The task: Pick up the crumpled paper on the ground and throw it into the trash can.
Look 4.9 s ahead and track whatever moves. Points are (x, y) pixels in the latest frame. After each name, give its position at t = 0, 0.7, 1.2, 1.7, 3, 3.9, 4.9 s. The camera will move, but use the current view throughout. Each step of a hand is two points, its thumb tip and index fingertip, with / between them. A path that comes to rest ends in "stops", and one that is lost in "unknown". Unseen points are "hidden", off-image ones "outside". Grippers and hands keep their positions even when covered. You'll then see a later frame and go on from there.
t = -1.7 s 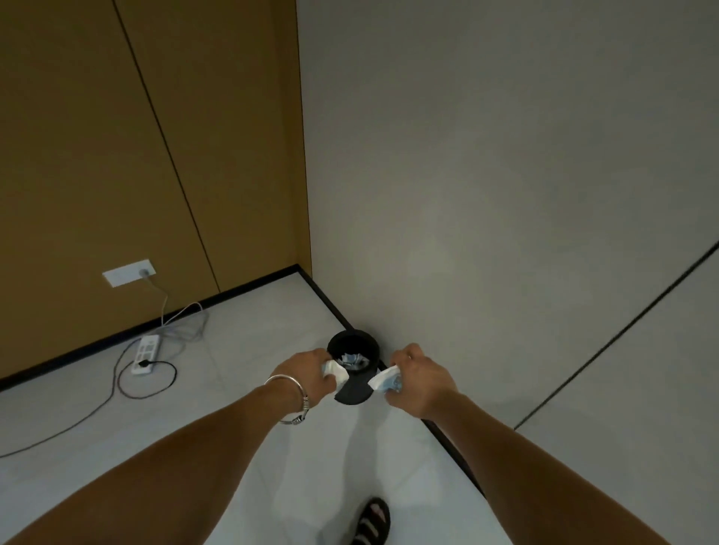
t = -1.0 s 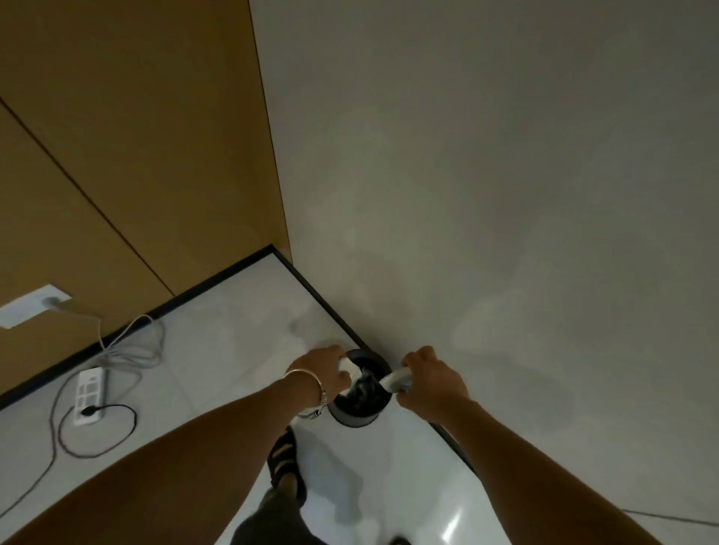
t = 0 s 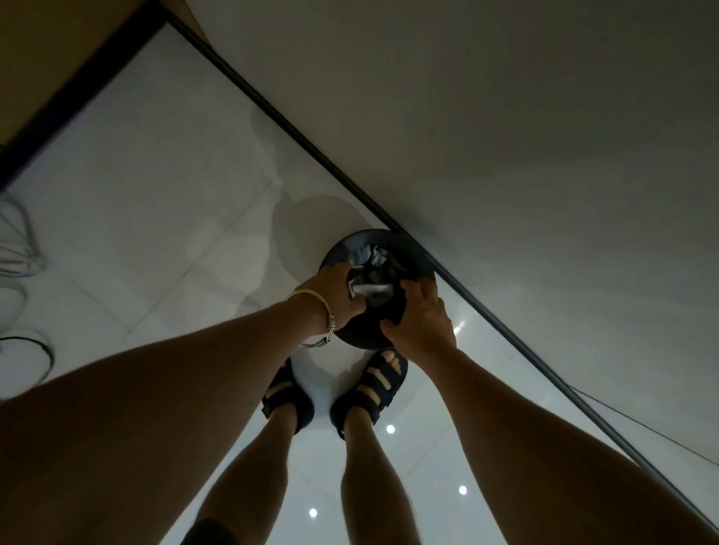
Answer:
right hand: (384, 321)/(404, 280) outside unknown

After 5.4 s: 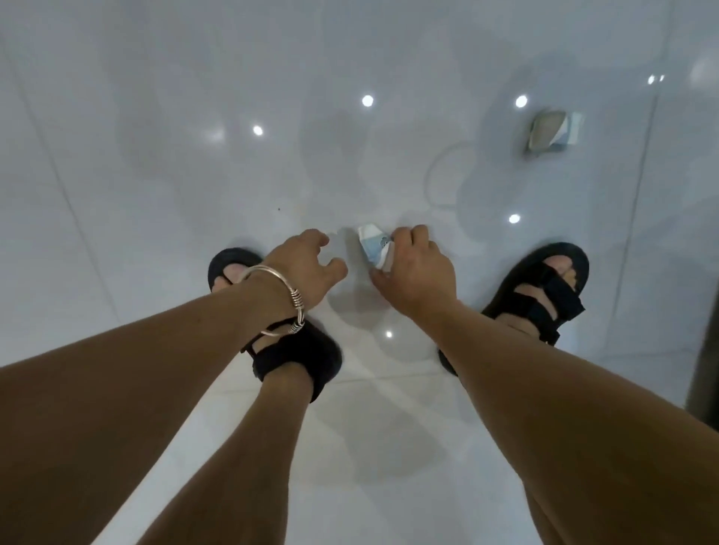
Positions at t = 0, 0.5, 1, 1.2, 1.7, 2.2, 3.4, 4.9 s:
crumpled blue and white paper cup: (376, 247) (420, 194) (412, 216) (412, 192) hidden hidden hidden outside
crumpled paper cup: (554, 131) (554, 131) (532, 150) (522, 152) hidden hidden hidden outside
left hand: (343, 259)/(324, 236) (408, 166)/(402, 168) (402, 192)/(398, 191) (395, 157)/(390, 158) unknown
right hand: (373, 271)/(400, 241) (432, 236)/(457, 168) (523, 163)/(536, 124) (505, 169)/(522, 112) unknown

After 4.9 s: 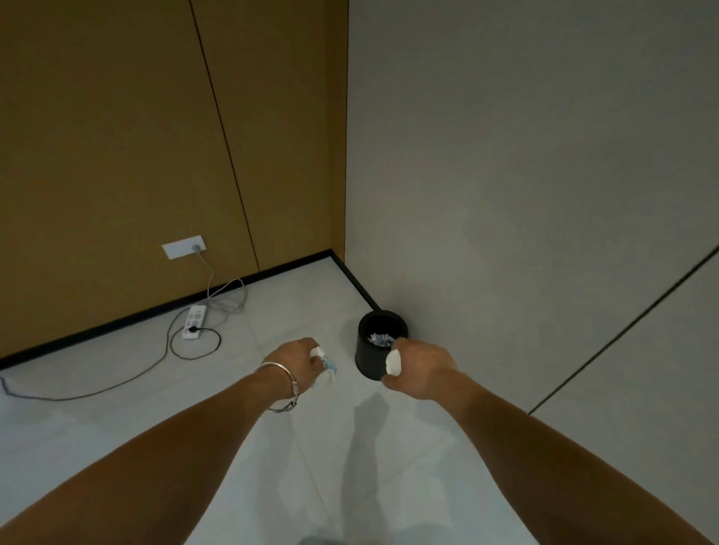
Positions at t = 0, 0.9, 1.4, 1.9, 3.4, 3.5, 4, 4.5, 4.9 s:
crumpled blue and white paper cup: (324, 365) (369, 260) (380, 303) hidden hidden hidden hidden hidden hidden
crumpled paper cup: (393, 362) (399, 270) (394, 312) hidden hidden hidden hidden hidden hidden
left hand: (321, 355)/(317, 353) (369, 250)/(366, 254) (381, 298)/(378, 300) (386, 279)/(382, 282) unknown
right hand: (382, 376)/(395, 344) (391, 270)/(405, 264) (388, 313)/(399, 308) (390, 295)/(407, 296) unknown

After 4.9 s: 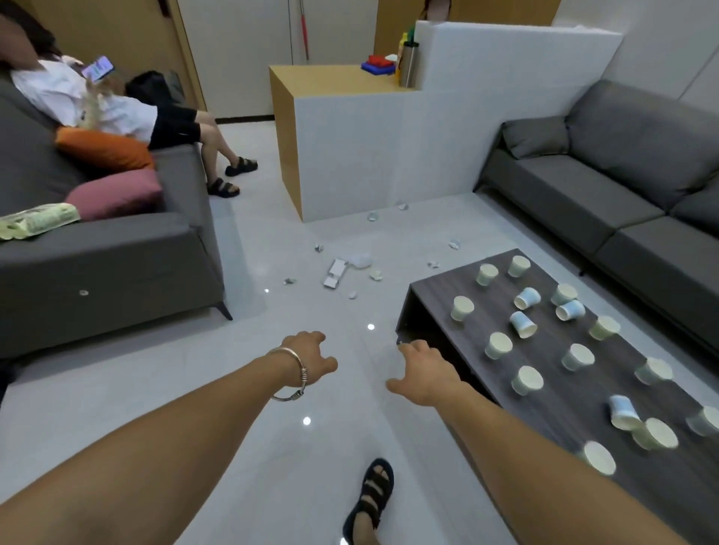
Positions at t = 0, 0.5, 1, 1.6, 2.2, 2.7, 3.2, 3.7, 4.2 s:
crumpled white tissue: (375, 275) (375, 275) (375, 275) (375, 275) (371, 278) (341, 268) (324, 297) (292, 244) (263, 226)
small white paper ball: (352, 294) (352, 294) (352, 294) (352, 294) (352, 294) (350, 296) (349, 298) (312, 239) (277, 209)
left hand: (333, 359)/(319, 333) (338, 239)/(327, 230) (343, 183)/(337, 184) (348, 215)/(340, 219) (347, 282)/(342, 285) (340, 264)/(339, 267) (324, 292)/(321, 295) (293, 240)/(290, 241) (266, 220)/(256, 225)
right hand: (387, 381)/(402, 345) (379, 251)/(387, 235) (370, 200)/(381, 193) (375, 223)/(378, 221) (372, 281)/(373, 277) (340, 268)/(341, 260) (349, 297)/(348, 297) (313, 238)/(309, 239) (278, 207)/(269, 211)

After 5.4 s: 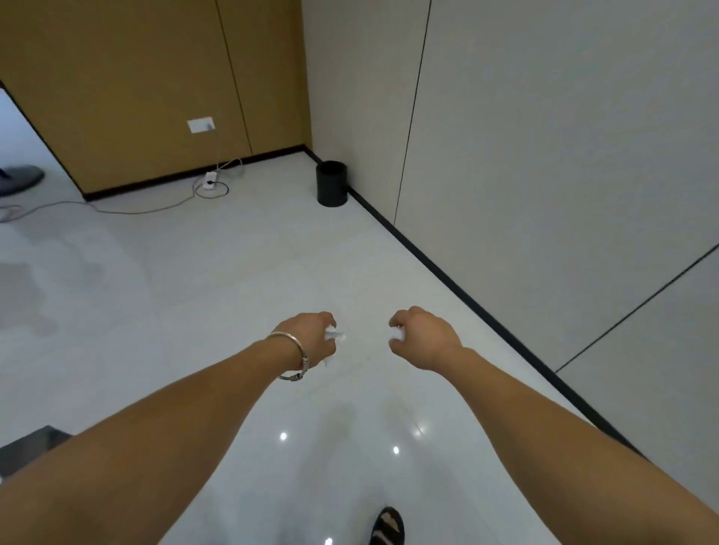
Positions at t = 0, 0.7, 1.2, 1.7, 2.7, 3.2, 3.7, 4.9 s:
crumpled white tissue: (334, 335) (283, 198) (270, 134) (277, 108) (313, 96) (322, 133) (328, 166) hidden
small white paper ball: (397, 333) (320, 200) (306, 142) (301, 115) (325, 94) (329, 130) (332, 163) hidden
left hand: (334, 336)/(331, 326) (284, 198)/(283, 198) (270, 136)/(270, 135) (279, 108)/(278, 110) (314, 93)/(314, 96) (323, 130)/(324, 132) (328, 164)/(331, 166) (334, 106)/(348, 112)
right hand: (390, 337)/(391, 320) (317, 203)/(320, 199) (304, 145)/(306, 143) (300, 118)/(303, 118) (325, 97)/(327, 100) (329, 133)/(331, 136) (331, 167)/(336, 169) (324, 119)/(336, 126)

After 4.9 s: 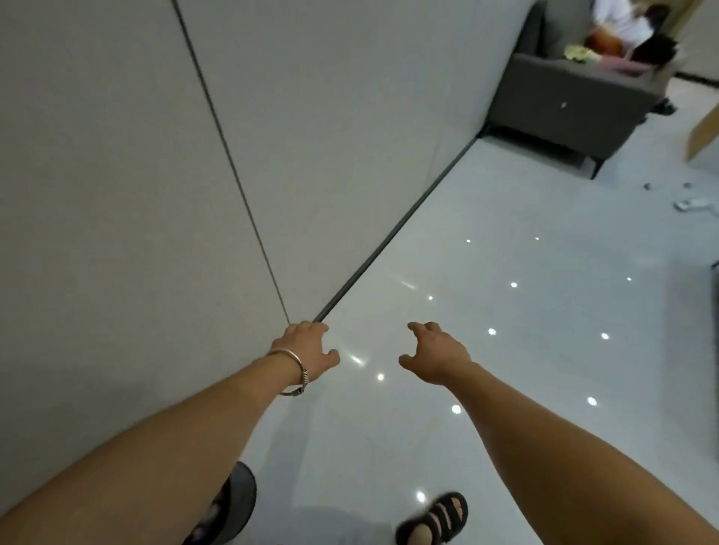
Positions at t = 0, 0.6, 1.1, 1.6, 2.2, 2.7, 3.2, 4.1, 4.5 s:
left hand: (338, 351)/(324, 324) (612, 291)/(595, 269) (697, 208)/(687, 196) outside outside outside outside outside outside/(713, 191)
right hand: (400, 356)/(410, 322) (663, 331)/(676, 311) outside outside outside outside outside outside outside

